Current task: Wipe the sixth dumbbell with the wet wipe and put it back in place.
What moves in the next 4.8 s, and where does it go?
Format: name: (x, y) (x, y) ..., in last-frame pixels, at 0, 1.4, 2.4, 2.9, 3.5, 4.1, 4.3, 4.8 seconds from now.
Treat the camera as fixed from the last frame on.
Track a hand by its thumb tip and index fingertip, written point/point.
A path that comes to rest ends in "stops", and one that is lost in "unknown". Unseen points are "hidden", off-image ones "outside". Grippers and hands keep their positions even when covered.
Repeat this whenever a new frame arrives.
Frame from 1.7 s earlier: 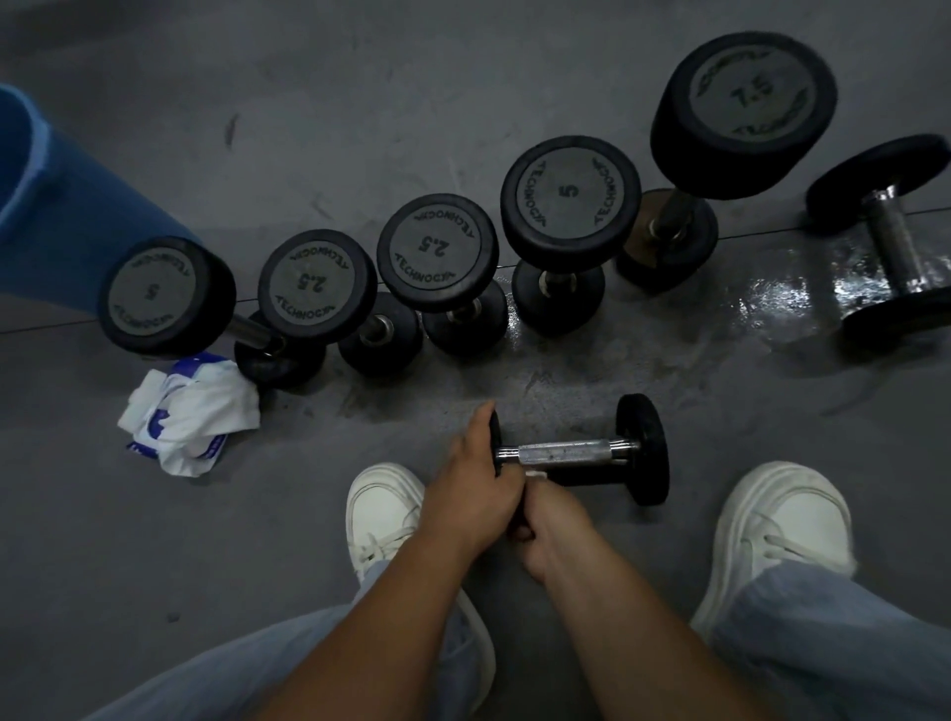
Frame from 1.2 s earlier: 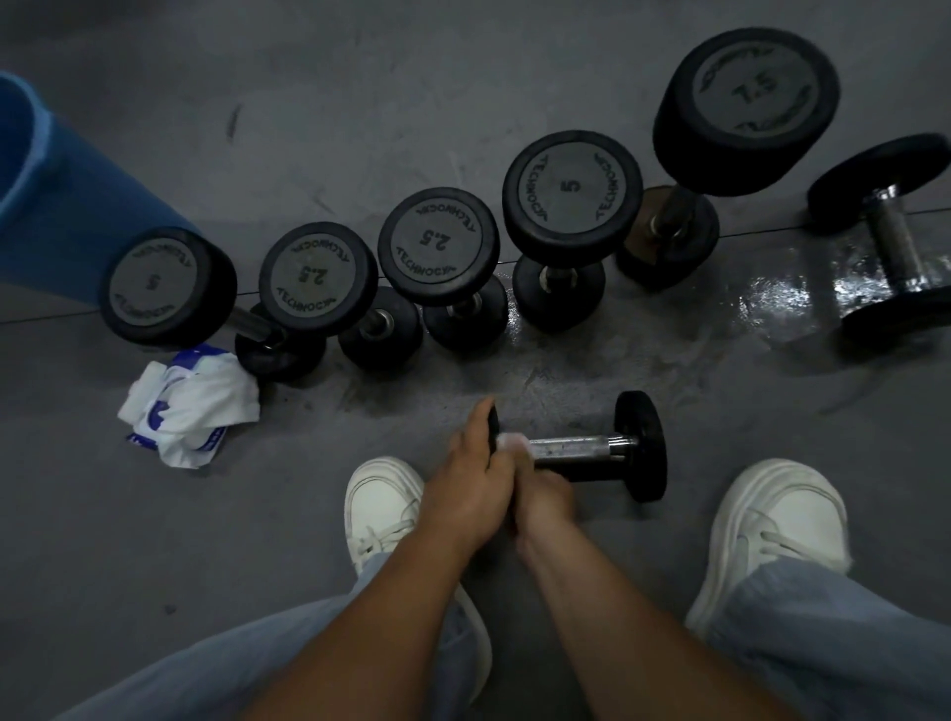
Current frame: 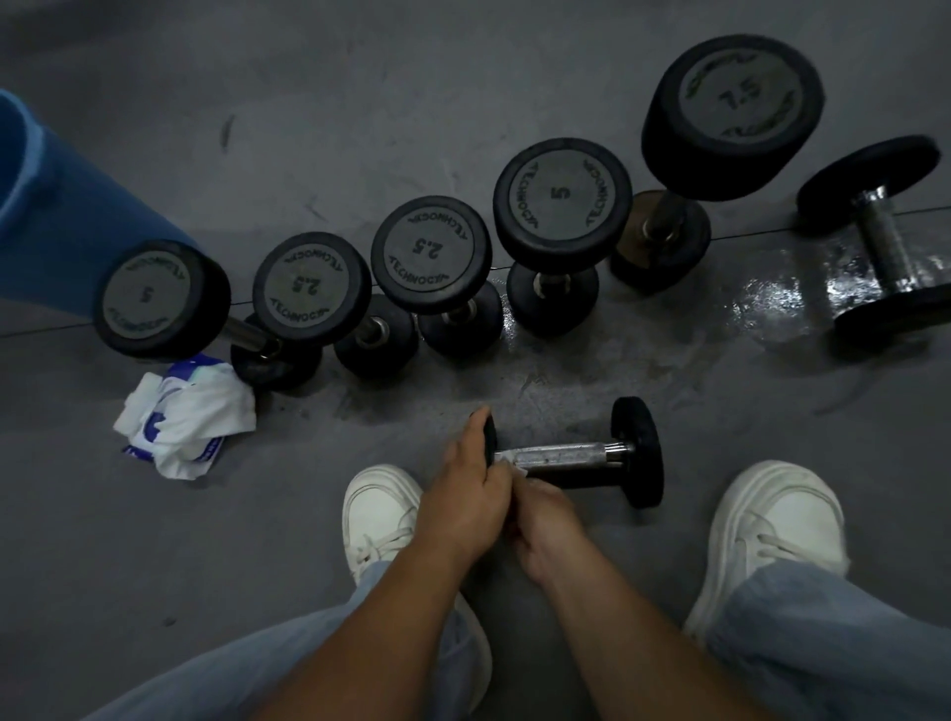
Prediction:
crumpled white wet wipe: (511, 465) (512, 461) (609, 463) (602, 445) (593, 456) (593, 455) (601, 473) (607, 440)
left hand: (504, 454)/(486, 401) (505, 451)/(486, 395) (502, 450)/(487, 396) (503, 457)/(489, 400) (504, 516)/(485, 422) (508, 507)/(485, 422) (507, 503)/(482, 413) (510, 505)/(482, 415)
right hand: (497, 466)/(488, 485) (492, 470)/(475, 476) (595, 457)/(608, 455) (609, 423)/(586, 440) (610, 431)/(590, 448) (607, 433)/(597, 447) (610, 458)/(608, 460) (603, 433)/(596, 440)

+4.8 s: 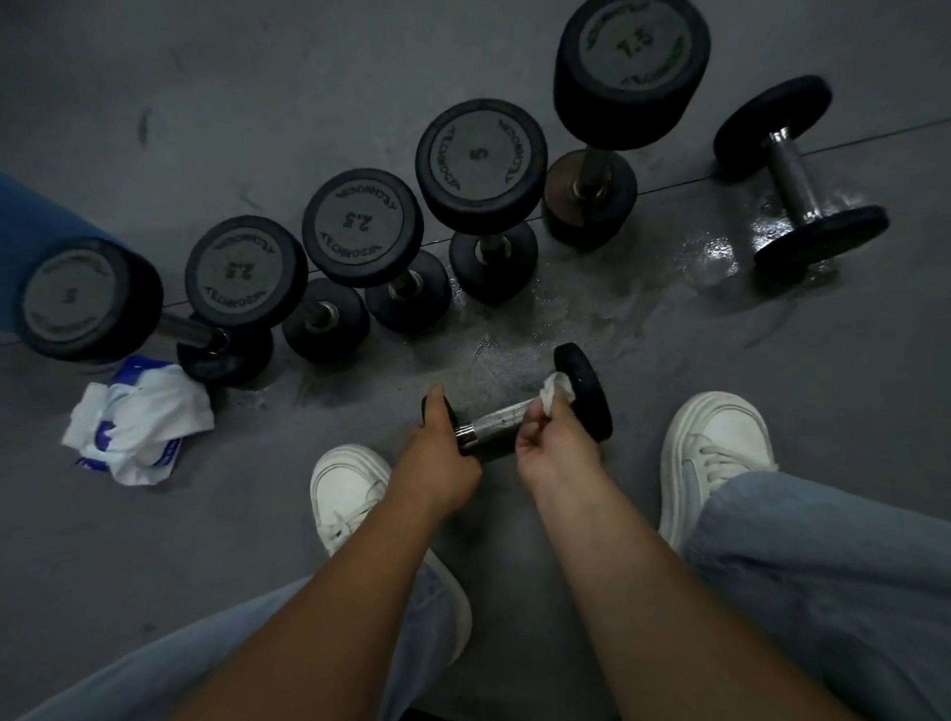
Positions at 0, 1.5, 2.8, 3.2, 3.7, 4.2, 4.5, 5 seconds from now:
small black dumbbell with chrome handle: (511, 418) (512, 415) (512, 415) (528, 433) (520, 406) (517, 403) (518, 398) (516, 389)
crumpled white wet wipe: (554, 391) (532, 411) (555, 394) (568, 405) (554, 392) (554, 409) (503, 423) (488, 377)
left hand: (470, 463)/(435, 382) (466, 455)/(435, 377) (467, 455)/(436, 373) (481, 453)/(429, 401) (474, 447)/(428, 382) (465, 427)/(422, 368) (467, 432)/(421, 363) (464, 412)/(425, 353)
right hand: (551, 384)/(545, 391) (554, 428)/(555, 415) (548, 394)/(543, 400) (560, 401)/(554, 402) (556, 387)/(542, 391) (550, 412)/(541, 405) (512, 431)/(497, 410) (497, 416)/(488, 394)

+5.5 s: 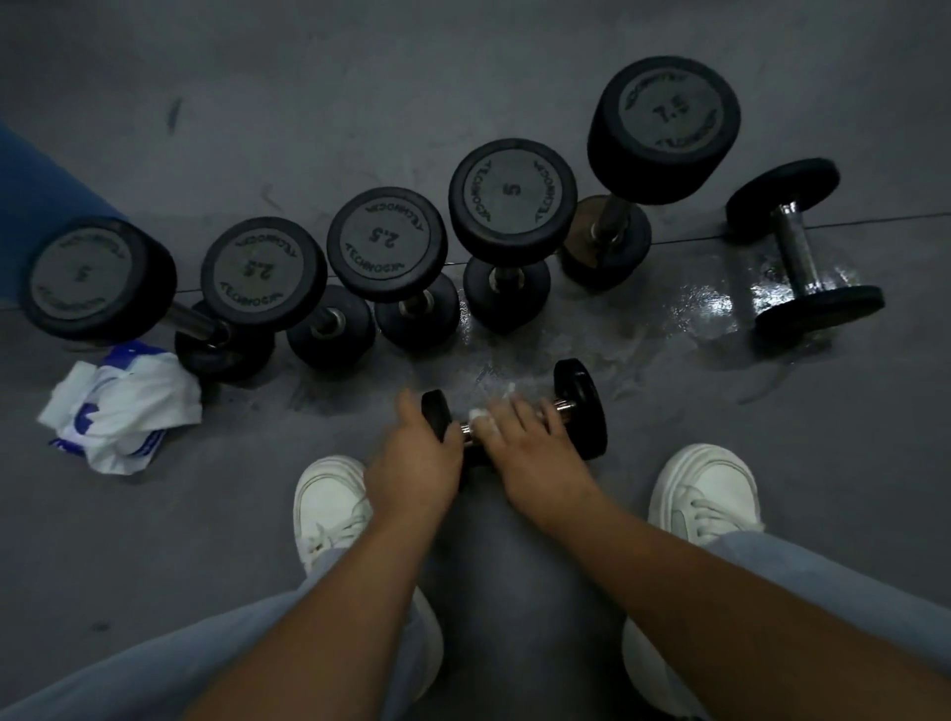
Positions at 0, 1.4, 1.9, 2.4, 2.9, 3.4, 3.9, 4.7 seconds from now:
small black dumbbell with chrome handle: (513, 421) (503, 421) (498, 399) (501, 401) (499, 399) (507, 415) (504, 409) (505, 402)
crumpled white wet wipe: (481, 415) (467, 424) (502, 377) (492, 382) (490, 375) (471, 421) (477, 382) (501, 372)
left hand: (457, 429)/(411, 390) (449, 430)/(413, 409) (456, 420)/(405, 365) (463, 430)/(405, 384) (467, 442)/(416, 375) (447, 455)/(416, 374) (449, 441)/(414, 368) (452, 414)/(392, 377)
right hand: (506, 457)/(489, 424) (484, 434)/(472, 422) (495, 398)/(488, 383) (513, 393)/(504, 385) (512, 417)/(481, 371) (472, 440)/(461, 416) (477, 430)/(461, 414) (496, 416)/(484, 387)

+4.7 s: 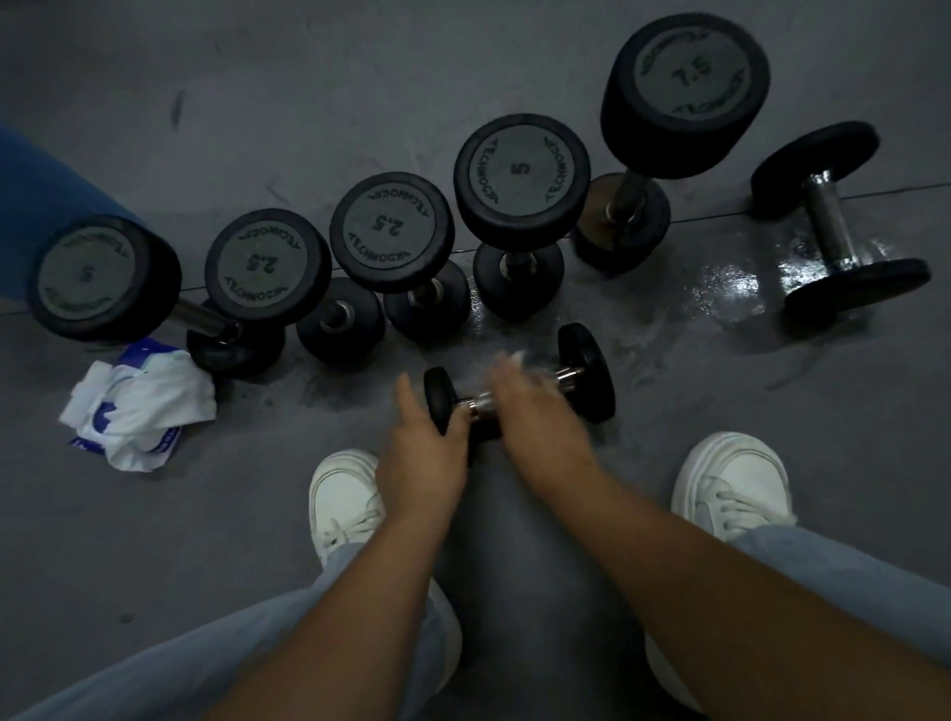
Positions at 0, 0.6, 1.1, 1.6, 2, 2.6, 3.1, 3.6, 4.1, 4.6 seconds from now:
crumpled white wet wipe: (514, 363) (496, 376) (492, 373) (497, 392) (495, 408) (536, 353) (517, 347) (491, 359) (466, 371) (490, 378)
left hand: (464, 407)/(401, 370) (460, 412)/(425, 364) (465, 402)/(427, 362) (473, 435)/(420, 392) (467, 429)/(432, 376) (460, 427)/(427, 343) (461, 417)/(423, 352) (457, 422)/(420, 349) (464, 420)/(422, 351) (458, 403)/(417, 368)
right hand: (509, 408)/(497, 378) (502, 411)/(488, 396) (498, 416)/(491, 396) (507, 434)/(496, 413) (526, 421)/(517, 402) (525, 402)/(522, 394) (498, 382)/(491, 379) (531, 375)/(524, 365) (480, 415)/(460, 400) (516, 415)/(484, 372)

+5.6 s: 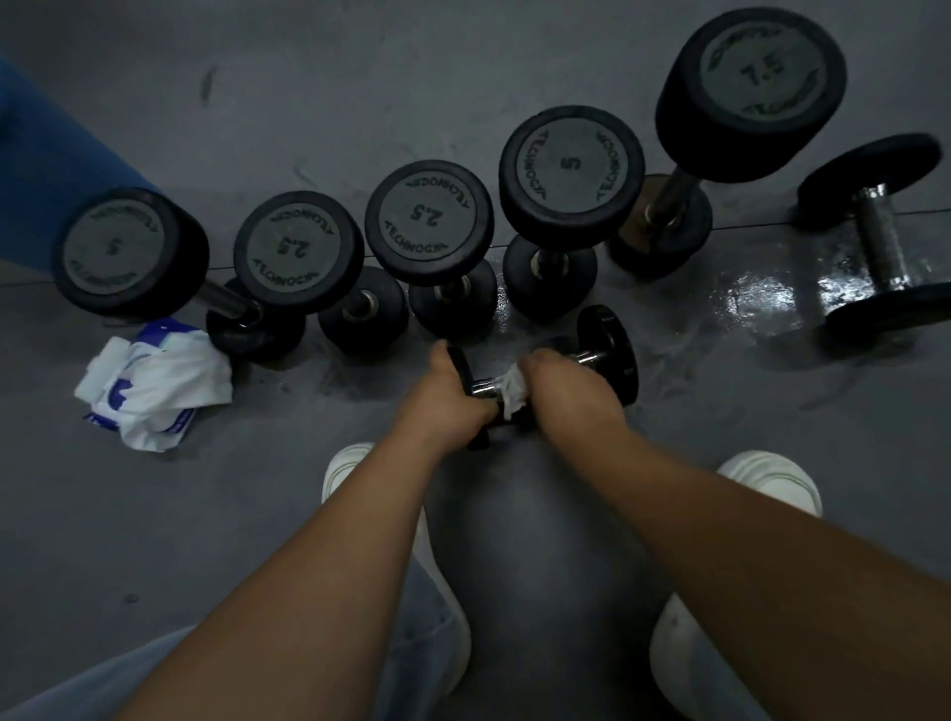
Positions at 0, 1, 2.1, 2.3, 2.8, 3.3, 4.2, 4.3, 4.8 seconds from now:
crumpled white wet wipe: (513, 389) (516, 378) (537, 377) (533, 368) (530, 362) (527, 355) (552, 354) (537, 365) (540, 362)
left hand: (493, 404)/(445, 341) (495, 412)/(444, 339) (488, 409)/(473, 353) (490, 393)/(473, 371) (495, 420)/(448, 353) stops
right hand: (540, 384)/(531, 372) (544, 424)/(522, 372) (548, 425)/(541, 382) (555, 401)/(534, 376) (560, 392)/(549, 358) (537, 369)/(526, 355) (563, 348)/(554, 338) (545, 375)/(538, 375) (544, 394)/(529, 382)

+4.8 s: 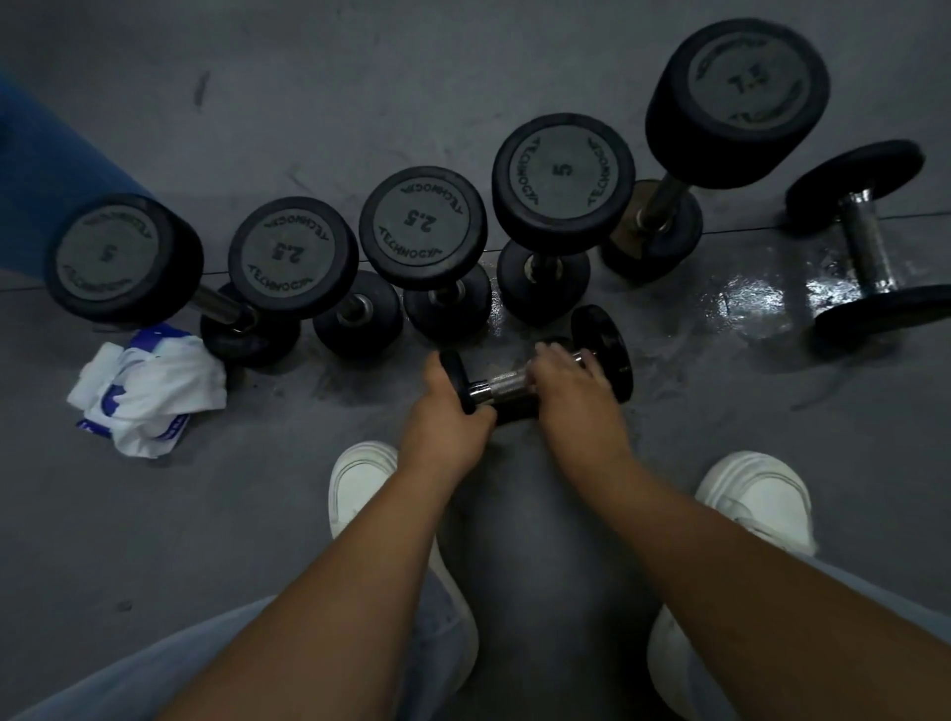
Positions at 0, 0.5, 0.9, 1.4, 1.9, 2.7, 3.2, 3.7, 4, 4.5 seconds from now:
small black dumbbell with chrome handle: (530, 378) (523, 395) (522, 394) (520, 388) (530, 388) (527, 389) (526, 386) (528, 388) (526, 386) (537, 417)
crumpled white wet wipe: (533, 366) (527, 368) (522, 370) (515, 373) (512, 373) (508, 372) (487, 378) (501, 384) (519, 369) (519, 450)
left hand: (487, 406)/(438, 353) (487, 441)/(424, 374) (476, 406)/(432, 357) (468, 417)/(432, 354) (508, 441)/(438, 393) (478, 417)/(440, 365) (474, 418)/(438, 358) (476, 420)/(437, 359) (474, 414)/(449, 362) (477, 409)/(451, 378)
right hand: (537, 397)/(523, 386) (538, 406)/(521, 398) (519, 432)/(503, 424) (516, 404)/(501, 396) (542, 396)/(530, 385) (514, 424)/(502, 378) (510, 398)/(521, 388) (511, 428)/(503, 388) (515, 401)/(503, 366) (518, 413)/(519, 403)

